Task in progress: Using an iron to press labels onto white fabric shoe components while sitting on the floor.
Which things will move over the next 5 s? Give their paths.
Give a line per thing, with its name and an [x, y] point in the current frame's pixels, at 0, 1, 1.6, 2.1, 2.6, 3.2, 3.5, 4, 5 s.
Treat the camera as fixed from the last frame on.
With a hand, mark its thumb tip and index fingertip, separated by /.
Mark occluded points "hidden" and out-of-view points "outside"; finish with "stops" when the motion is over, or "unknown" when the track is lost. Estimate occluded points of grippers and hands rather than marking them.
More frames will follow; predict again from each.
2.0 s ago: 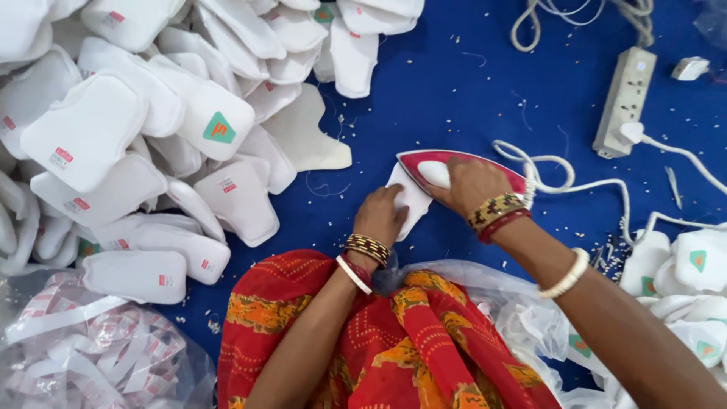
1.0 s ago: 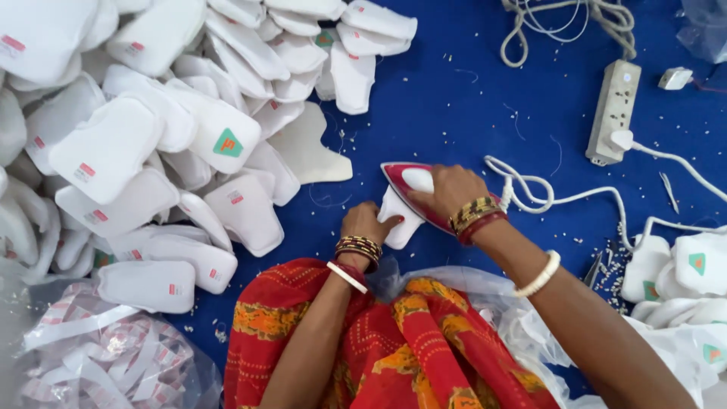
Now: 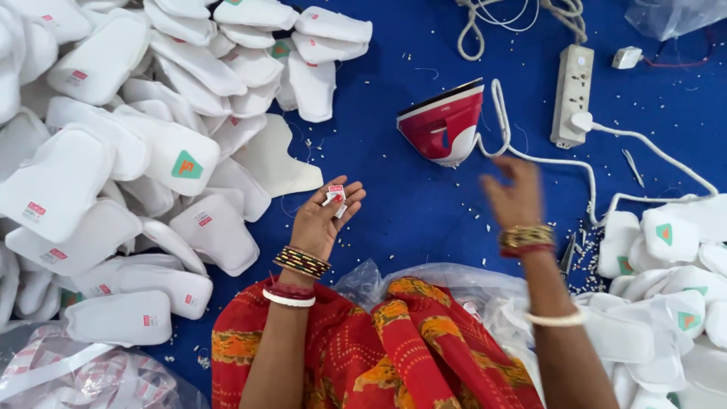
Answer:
red and white iron: [445, 125] [445, 125] [445, 125] [445, 125] [445, 125] [446, 123] [419, 174] [402, 186] [390, 150]
white fabric shoe tongue: [695, 216] [631, 212] [360, 216] [363, 215] [363, 212] [364, 210] [362, 210] [362, 216] [366, 215]
bunch of small red and white labels: [335, 198] [348, 202] [347, 207] hidden hidden hidden hidden hidden hidden
small red and white label: hidden hidden [357, 198] [380, 198] [372, 198] [368, 198] [366, 198] [274, 185] [17, 148]
left hand: [338, 194]/[344, 177] [349, 199]/[354, 200] [354, 204]/[360, 204] [365, 210]/[366, 227] [368, 226]/[371, 200] [368, 226]/[371, 199] [366, 227]/[370, 198] [366, 229]/[344, 218] [359, 224]/[334, 226]
right hand: [486, 180]/[504, 158] [614, 212]/[635, 186] [374, 196]/[375, 180] [391, 196]/[379, 194] [381, 191]/[381, 180] [442, 150]/[463, 133] [398, 166]/[427, 155] [376, 189]/[400, 173] [372, 164]/[401, 147]

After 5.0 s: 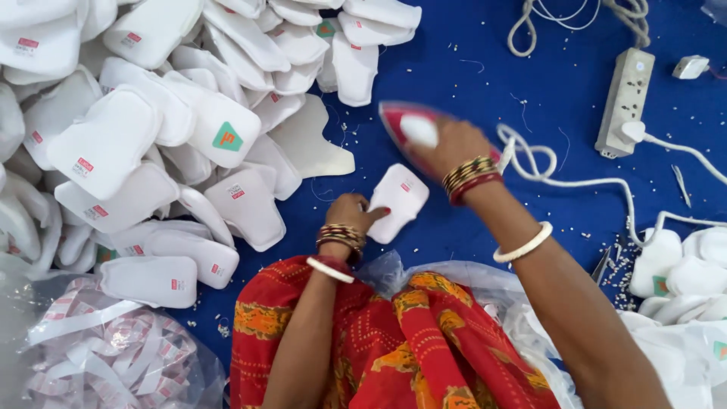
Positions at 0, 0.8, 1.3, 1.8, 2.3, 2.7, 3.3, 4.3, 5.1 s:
red and white iron: [429, 139] [486, 123] [486, 123] [486, 123] [486, 123] [486, 123] [486, 123] [458, 165] [427, 186]
white fabric shoe tongue: [398, 202] [171, 61] [119, 82] stops
white fabric shoe tongue: hidden [714, 278] [672, 249] [568, 231] [388, 199] [392, 196] [399, 197] [396, 194] [393, 208]
small red and white label: hidden hidden hidden hidden [383, 191] [406, 181] [402, 176] [400, 178] hidden
left hand: [387, 210]/[361, 210] [377, 183]/[381, 167] [370, 178]/[376, 177] [360, 180]/[372, 171] [374, 192]/[380, 188] [392, 208]/[381, 200] [392, 212]/[396, 184] [393, 213]/[391, 181] [392, 207]/[367, 203]
right hand: [409, 151]/[440, 137] [509, 170]/[529, 140] [643, 262]/[692, 255] unknown

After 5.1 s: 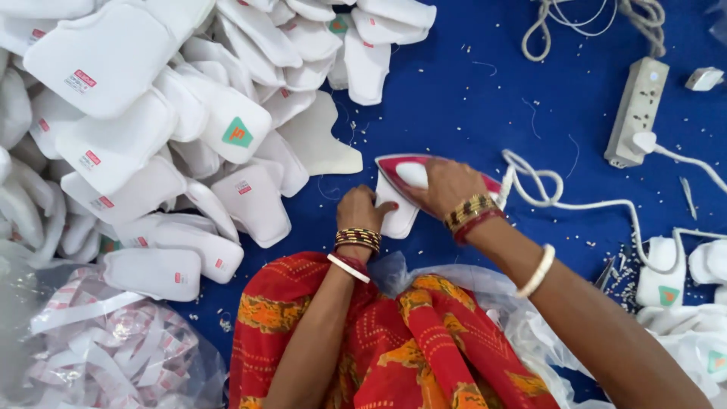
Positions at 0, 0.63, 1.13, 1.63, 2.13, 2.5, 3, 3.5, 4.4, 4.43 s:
red and white iron: [432, 184] [432, 166] [503, 118] [499, 126] stops
white fabric shoe tongue: [396, 204] [397, 200] [101, 75] [56, 183] stops
bunch of small red and white labels: hidden hidden [245, 166] [380, 184] [388, 190] [382, 193] [382, 196] [381, 192] [401, 198] [400, 201]
left hand: [395, 204]/[370, 198] [393, 205]/[372, 203] [245, 146]/[256, 131] [386, 181]/[392, 166] [388, 186]/[393, 180] [380, 181]/[391, 179] [382, 184]/[391, 182] [380, 184]/[391, 182] [402, 194]/[398, 203] [404, 195]/[396, 204]
right hand: [402, 182]/[428, 168] [403, 165]/[432, 150] [489, 140]/[509, 125] [600, 215]/[607, 212] [645, 264]/[678, 258] [643, 291]/[663, 294] [648, 323]/[667, 323] unknown

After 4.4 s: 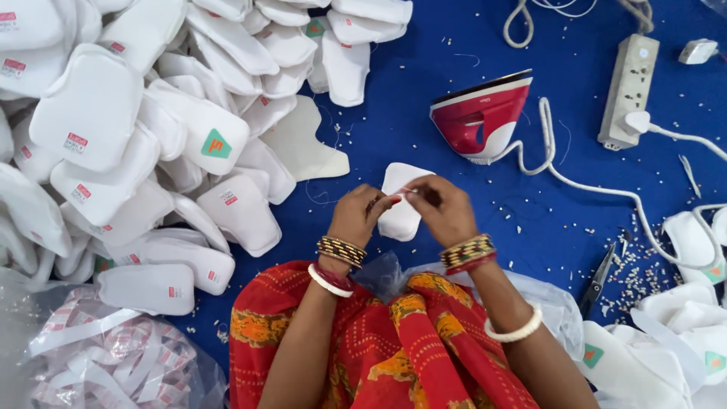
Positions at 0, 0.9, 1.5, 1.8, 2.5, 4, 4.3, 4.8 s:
red and white iron: [482, 117] [482, 117] [482, 117] [482, 117] [457, 164] [429, 145] [486, 80] [502, 122]
white fabric shoe tongue: [402, 202] [402, 200] [401, 199] [406, 198] [403, 200] [406, 198] [250, 101] [52, 99]
bunch of small red and white labels: [389, 200] hidden hidden hidden hidden hidden [253, 176] [371, 186]
small red and white label: [407, 191] [410, 183] [404, 180] [409, 179] [409, 180] [409, 175] [237, 81] hidden
left hand: [391, 194]/[385, 203] [390, 213]/[401, 187] [393, 217]/[405, 180] [396, 215]/[405, 182] [403, 220]/[407, 181] [399, 212]/[379, 212] [274, 160]/[277, 156] [373, 182]/[379, 170]
right hand: [409, 196]/[408, 188] [417, 176]/[408, 175] [410, 176]/[401, 176] [477, 182]/[498, 173] [434, 161]/[462, 142] [403, 147]/[429, 125] [480, 102]/[505, 96] [490, 143]/[512, 139]

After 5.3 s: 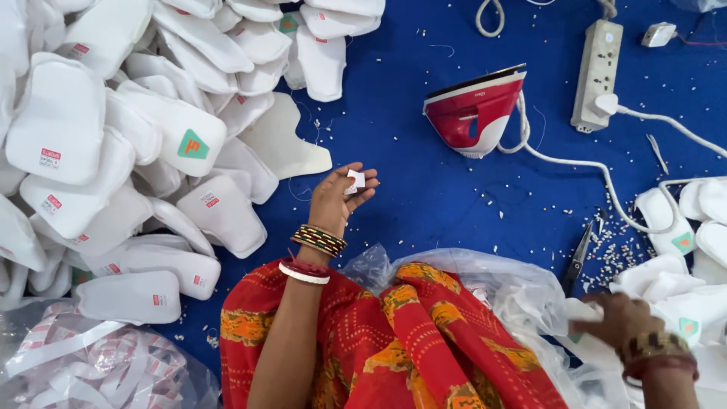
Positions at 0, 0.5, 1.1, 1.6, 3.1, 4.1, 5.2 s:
red and white iron: [475, 112] [475, 112] [475, 112] [475, 112] [453, 114] [410, 167] [471, 98]
white fabric shoe tongue: [596, 329] [492, 212] [382, 205] [389, 199] [388, 199] [388, 205] [38, 51]
bunch of small red and white labels: [354, 182] [351, 180] [362, 189] hidden hidden hidden [224, 197]
small red and white label: hidden hidden [369, 188] [399, 181] [386, 177] hidden outside
left hand: [352, 176]/[360, 165] [353, 179]/[359, 167] [361, 183]/[372, 183] [393, 215]/[394, 226] [381, 222]/[383, 179] [387, 211]/[365, 218] [190, 171]/[216, 159]
right hand: [572, 317]/[584, 297] [481, 222]/[504, 212] [378, 191]/[369, 175] [406, 183]/[399, 177] [445, 118]/[467, 107] [382, 176]/[407, 154] [463, 117]/[483, 104]

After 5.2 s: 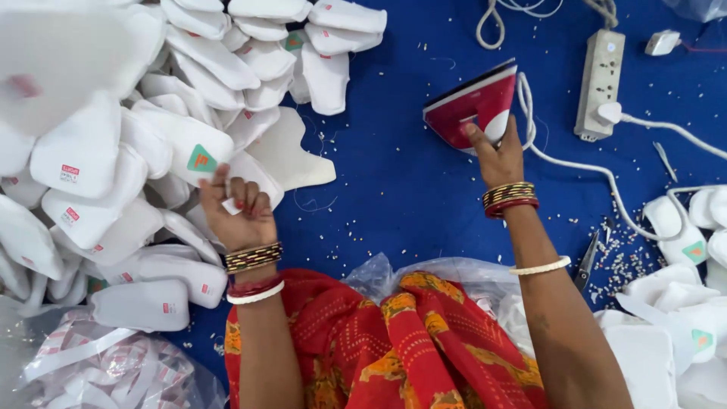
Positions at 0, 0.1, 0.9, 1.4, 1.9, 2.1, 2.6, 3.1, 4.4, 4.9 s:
red and white iron: [473, 108] [479, 112] [471, 114] [471, 114] [471, 114] [471, 114] [471, 114] [471, 114] [461, 108] [426, 171]
white fabric shoe tongue: [62, 74] [30, 204] stops
white fabric shoe tongue: [642, 364] [642, 364] [631, 341] [390, 191] [391, 197] [391, 197] [387, 201] [388, 198] stops
bunch of small red and white labels: [233, 206] [293, 200] [352, 199] [346, 196] [375, 199] [382, 205] hidden hidden hidden hidden
small red and white label: [23, 85] [26, 109] [47, 239] stops
small red and white label: hidden hidden hidden hidden hidden [397, 200] [400, 188] [395, 185] [397, 180] hidden
left hand: [201, 181]/[225, 169] [273, 177]/[289, 174] [350, 190]/[363, 169] [341, 191]/[351, 156] [372, 199]/[372, 162] [371, 201]/[382, 176] [393, 221]/[394, 198] [397, 224]/[392, 189] [400, 224]/[390, 182] [401, 221]/[391, 183]
right hand: [467, 125]/[488, 112] [469, 129]/[495, 116] [636, 335]/[673, 314] [414, 187]/[426, 164] [381, 212]/[383, 198] [405, 200]/[403, 192] [407, 184]/[398, 178] [396, 177]/[388, 175] [475, 131]/[489, 110] [403, 174]/[431, 155]

